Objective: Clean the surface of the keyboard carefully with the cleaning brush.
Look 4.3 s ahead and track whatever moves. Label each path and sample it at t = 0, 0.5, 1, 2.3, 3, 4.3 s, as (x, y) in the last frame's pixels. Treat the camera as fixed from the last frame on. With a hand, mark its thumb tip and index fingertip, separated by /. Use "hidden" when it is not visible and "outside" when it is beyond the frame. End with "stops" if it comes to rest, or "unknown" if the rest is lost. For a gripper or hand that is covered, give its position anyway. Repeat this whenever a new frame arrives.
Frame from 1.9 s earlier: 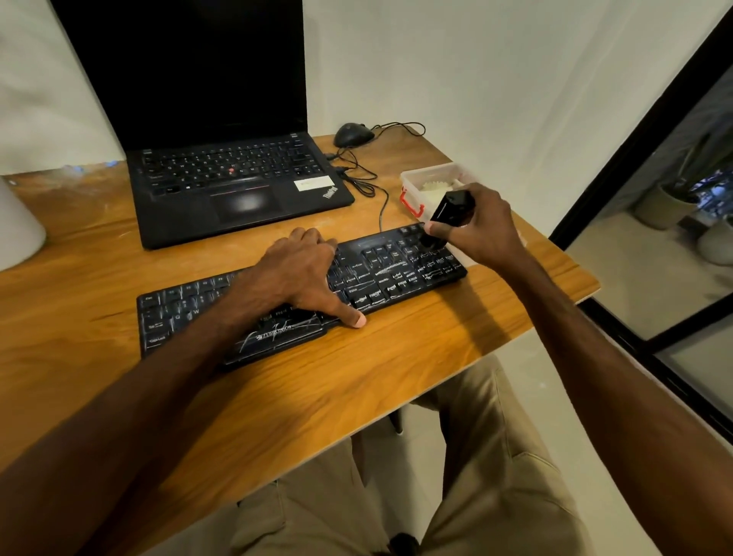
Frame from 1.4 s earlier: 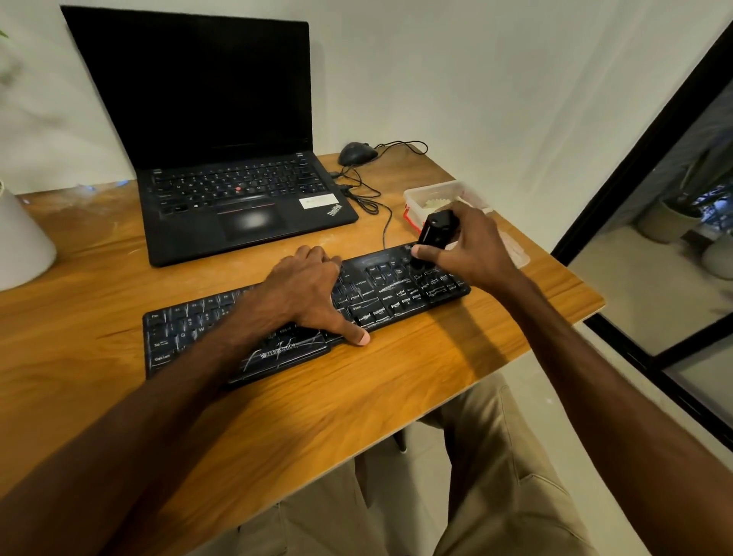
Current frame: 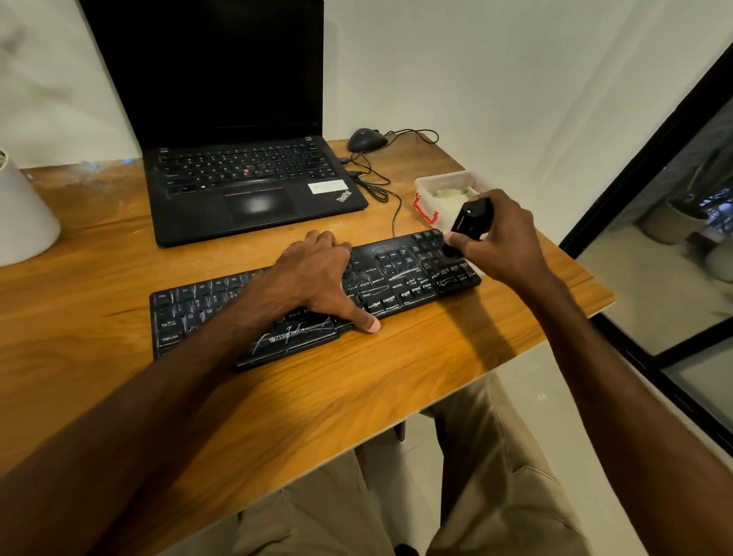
black cleaning brush: (468, 224) (439, 235) (413, 245) (413, 243) (422, 250) (440, 245)
right hand: (444, 237)/(472, 203) (418, 251)/(440, 219) (390, 261)/(412, 225) (391, 264)/(408, 226) (402, 267)/(416, 230) (422, 271)/(432, 232)

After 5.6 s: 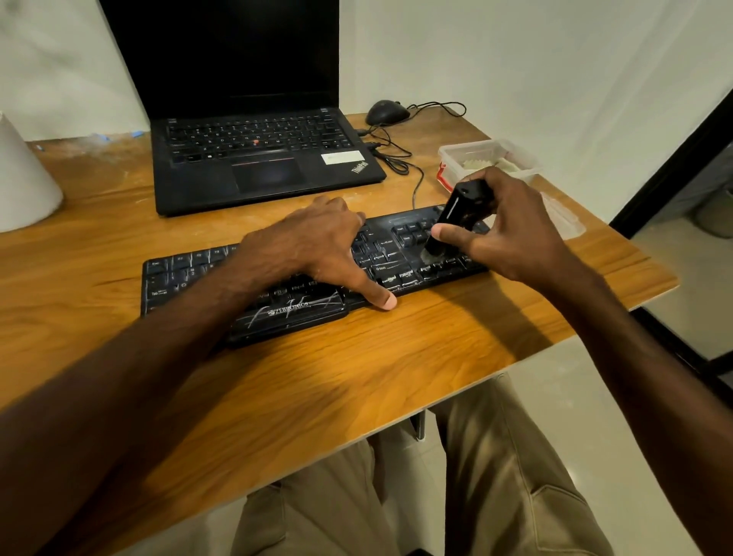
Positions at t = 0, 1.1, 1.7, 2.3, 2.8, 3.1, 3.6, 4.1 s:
black cleaning brush: (459, 213) (423, 208) (392, 212) (382, 209) (358, 212) (375, 221) (388, 214) (389, 213)
left hand: (393, 307)/(359, 229) (322, 342)/(307, 213) (226, 351)/(219, 220) stops
right hand: (432, 230)/(459, 191) (398, 221)/(419, 165) (364, 226)/(399, 186) (356, 214)/(389, 180) (330, 218)/(364, 182) (345, 231)/(387, 189) (361, 218)/(400, 183) (359, 217)/(400, 177)

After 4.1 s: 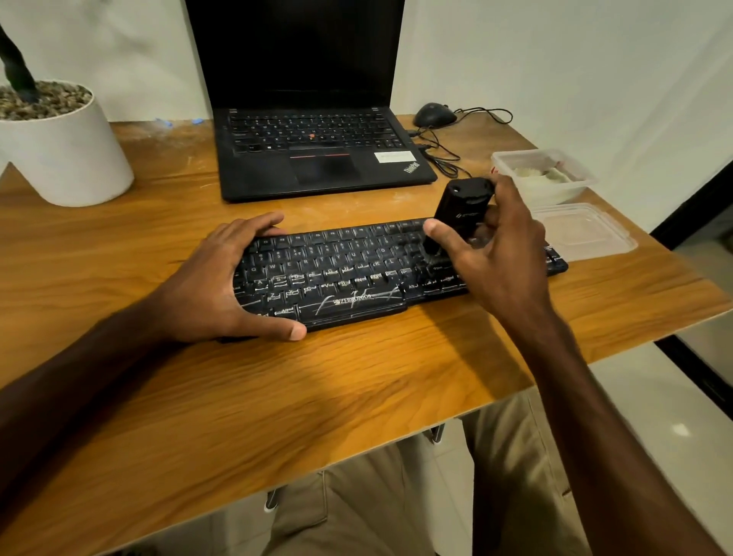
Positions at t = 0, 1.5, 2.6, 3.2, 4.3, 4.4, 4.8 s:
black cleaning brush: (458, 214) (412, 216) (363, 227) (365, 217) (348, 218) (373, 213) (295, 234)
left hand: (298, 334)/(288, 213) (225, 345)/(269, 220) (226, 346)/(268, 223) (224, 347)/(270, 223) (236, 336)/(262, 220) (234, 335)/(265, 219) (218, 339)/(265, 228)
right hand: (429, 216)/(471, 180) (382, 220)/(418, 185) (331, 235)/(371, 198) (334, 216)/(376, 180) (318, 216)/(356, 186) (343, 209)/(377, 181) (264, 239)/(297, 199)

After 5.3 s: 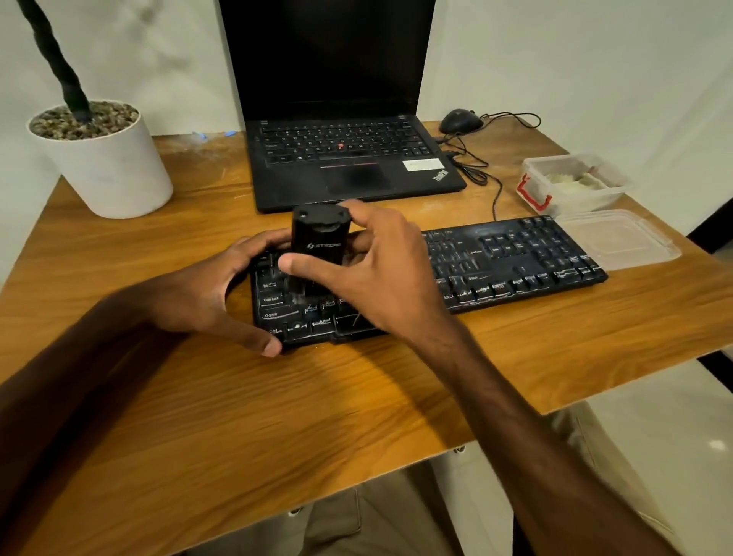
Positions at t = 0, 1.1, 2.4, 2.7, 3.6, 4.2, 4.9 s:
black cleaning brush: (317, 246) (317, 241) (388, 237) (410, 229) (365, 212) (376, 203) (343, 224)
black external keyboard: (431, 274) (425, 279) (473, 274) (483, 270) (478, 256) (477, 261) (482, 261)
clear plastic lid: (617, 240) (617, 240) (617, 240) (671, 241) (664, 233) stops
left hand: (258, 371)/(305, 250) (271, 345)/(295, 238) (315, 335)/(348, 220) (330, 320)/(362, 212) (332, 317)/(335, 189) (331, 321)/(335, 193) (331, 317)/(340, 199)
right hand: (287, 249)/(317, 212) (287, 241)/(322, 206) (364, 237)/(392, 206) (392, 229)/(414, 204) (357, 208)/(365, 184) (369, 202)/(376, 178) (339, 220)/(350, 195)

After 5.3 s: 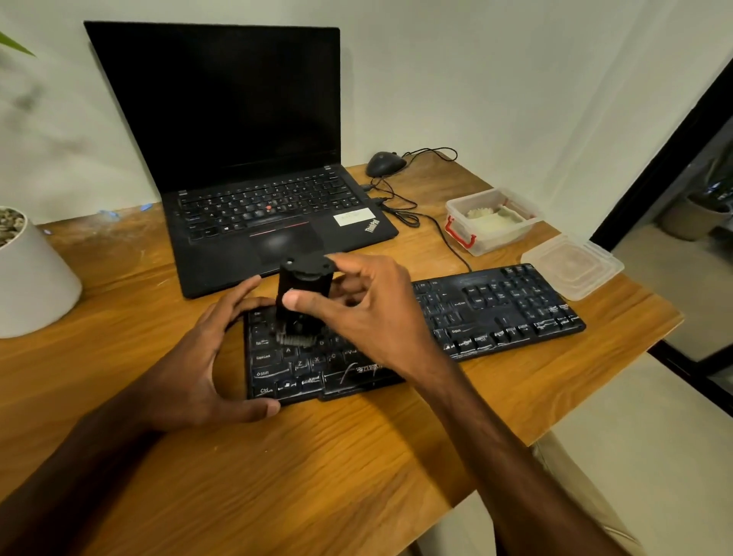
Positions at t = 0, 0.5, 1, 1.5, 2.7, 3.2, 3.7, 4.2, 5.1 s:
black cleaning brush: (304, 298) (313, 295) (307, 294) (268, 316) (355, 296) (311, 305) (275, 322) (269, 328) (347, 312)
left hand: (274, 423)/(264, 277) (273, 424)/(266, 280) (276, 418)/(269, 278) (277, 409)/(275, 291) (277, 423)/(271, 283) (275, 428)/(272, 279) (274, 420)/(271, 284) (268, 417)/(269, 288) (272, 424)/(267, 277)
right hand: (297, 297)/(307, 264) (306, 296)/(315, 265) (302, 295)/(310, 265) (265, 322)/(271, 288) (357, 291)/(355, 245) (301, 302)/(310, 256) (272, 322)/(267, 274) (269, 330)/(265, 277) (342, 318)/(336, 267)

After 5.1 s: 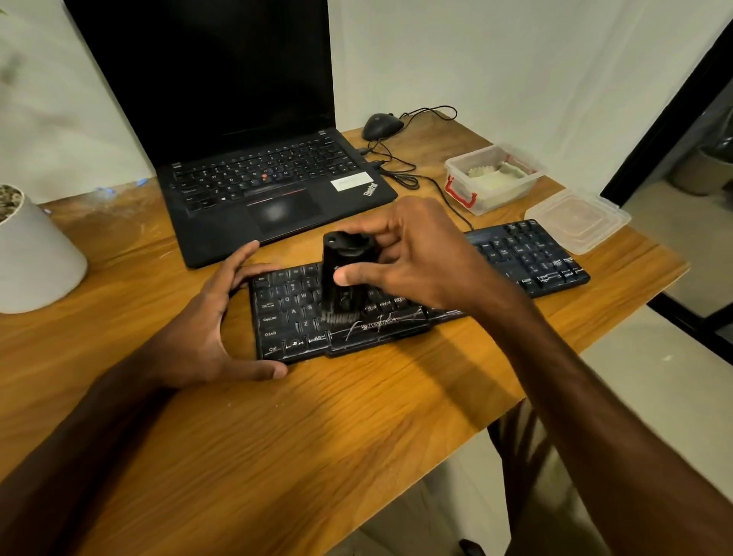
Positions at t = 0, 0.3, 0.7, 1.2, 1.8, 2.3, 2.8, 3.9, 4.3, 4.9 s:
black cleaning brush: (347, 271) (274, 299) (377, 267) (282, 300) (360, 279) (290, 294) (276, 298) (313, 291) (334, 275) (405, 251)
left hand: (281, 381)/(266, 243) (281, 381)/(268, 247) (280, 384)/(269, 243) (284, 376)/(273, 250) (284, 381)/(272, 244) (285, 376)/(271, 246) (288, 371)/(277, 252) (285, 376)/(268, 242) stops
right hand: (343, 276)/(333, 227) (276, 299)/(270, 247) (374, 269)/(366, 221) (279, 296)/(274, 251) (347, 278)/(344, 241) (280, 296)/(279, 263) (269, 300)/(264, 263) (302, 295)/(295, 260) (316, 275)/(316, 244) (378, 263)/(391, 219)

